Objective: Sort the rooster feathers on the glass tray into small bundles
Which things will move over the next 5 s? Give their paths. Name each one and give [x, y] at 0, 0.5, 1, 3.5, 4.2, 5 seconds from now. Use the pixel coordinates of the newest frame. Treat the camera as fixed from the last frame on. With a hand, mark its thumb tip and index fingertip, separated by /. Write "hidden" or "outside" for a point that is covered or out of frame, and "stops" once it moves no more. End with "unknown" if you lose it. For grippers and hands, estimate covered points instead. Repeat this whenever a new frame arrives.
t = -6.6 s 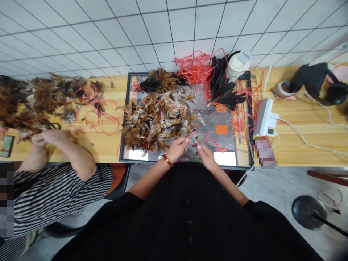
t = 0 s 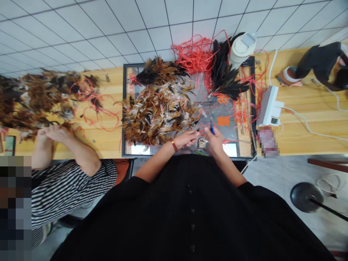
blue thread snips: [212, 128] [221, 117] [204, 132] [199, 140] [199, 132] [200, 125]
red plastic string: [201, 133] [202, 126] [196, 131] [197, 133] [186, 133] [202, 116]
left hand: [202, 132]/[200, 137] [191, 130]/[190, 133] [195, 132]/[194, 136] [198, 132]/[195, 134] [189, 125]/[189, 124] [180, 127]/[179, 126]
right hand: [204, 128]/[205, 131] [215, 117]/[216, 121] [198, 133]/[199, 134] [201, 135]/[198, 142] unknown

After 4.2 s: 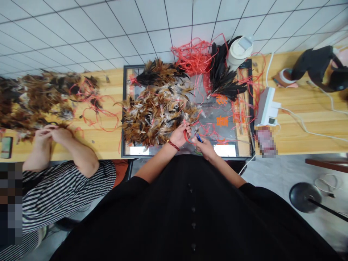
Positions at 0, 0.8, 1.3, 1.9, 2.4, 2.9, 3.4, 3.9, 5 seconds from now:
blue thread snips: [199, 132] [199, 126] [212, 126] [276, 171] [238, 136] [208, 110] stops
red plastic string: [186, 133] [202, 116] [203, 118] [205, 124] [205, 123] [207, 127] [213, 128] [205, 130] [199, 127]
left hand: [189, 125]/[189, 125] [181, 127]/[179, 126] [185, 129]/[185, 129] [184, 133]/[184, 134] [181, 134]/[179, 134] [183, 131]/[183, 131] [212, 130]/[212, 129] [206, 126]/[205, 131] [185, 130]/[185, 133]

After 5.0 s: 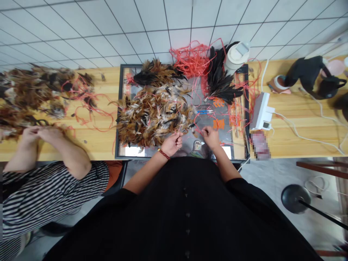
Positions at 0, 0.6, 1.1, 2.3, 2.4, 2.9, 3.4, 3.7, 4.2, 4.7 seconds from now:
red plastic string: [196, 129] [201, 133] [209, 139] [199, 127] [202, 129] [187, 137] [189, 136] [190, 136] [195, 130] [188, 136]
left hand: [181, 132]/[181, 135] [180, 132]/[180, 136] [201, 130]/[200, 132] [186, 125]/[184, 123] [184, 131]/[183, 130] [189, 135]/[186, 137] [190, 135]/[188, 138] [190, 135]/[187, 137] [179, 128]/[177, 132] [190, 137]/[187, 133]
right hand: [205, 130]/[203, 129] [222, 130]/[223, 134] [223, 142]/[223, 143] [205, 132]/[208, 134] [211, 127]/[213, 130] [186, 137]/[189, 140] [188, 136]/[190, 139] [191, 135]/[194, 138] [209, 128]/[211, 134] [187, 136]/[186, 136]

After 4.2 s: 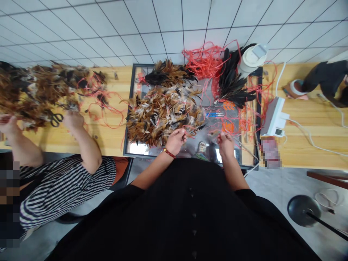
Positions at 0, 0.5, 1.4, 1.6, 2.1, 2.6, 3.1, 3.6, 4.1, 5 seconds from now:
red plastic string: [204, 133] [197, 138] [211, 136] [209, 136] [214, 135] [208, 133] [210, 133] [208, 139] [209, 138] [223, 132]
left hand: [189, 130]/[186, 133] [199, 140]/[195, 135] [195, 133]/[190, 136] [208, 130]/[204, 131] [210, 137]/[211, 135] [206, 130]/[205, 129] [209, 124]/[208, 123] [207, 138]/[207, 140] [208, 138]/[207, 139] [215, 133]/[214, 134]
right hand: [219, 131]/[220, 137] [196, 138]/[194, 138] [239, 131]/[240, 134] [230, 130]/[231, 126] [217, 133]/[215, 133] [212, 132]/[209, 135] [208, 144]/[206, 146] [207, 141]/[208, 142] [208, 139]/[207, 141] [237, 136]/[236, 134]

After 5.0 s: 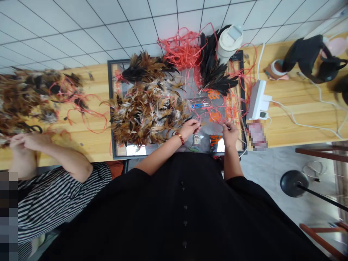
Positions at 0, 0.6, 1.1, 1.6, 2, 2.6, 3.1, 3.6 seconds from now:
red plastic string: [210, 123] [201, 117] [203, 110] [196, 120] [195, 122] [199, 115] [192, 121] [215, 115]
left hand: [202, 124]/[200, 126] [194, 125]/[192, 124] [197, 116]/[197, 114] [198, 117]/[196, 118] [195, 117]/[192, 120] [176, 109]/[174, 115] [194, 116]/[189, 120] [169, 110]/[167, 115]
right hand: [224, 124]/[223, 123] [209, 107]/[207, 106] [209, 105]/[211, 106] [198, 114]/[199, 116] [191, 118]/[194, 121] [213, 112]/[216, 113] [190, 121]/[193, 122] [238, 107]/[242, 110]

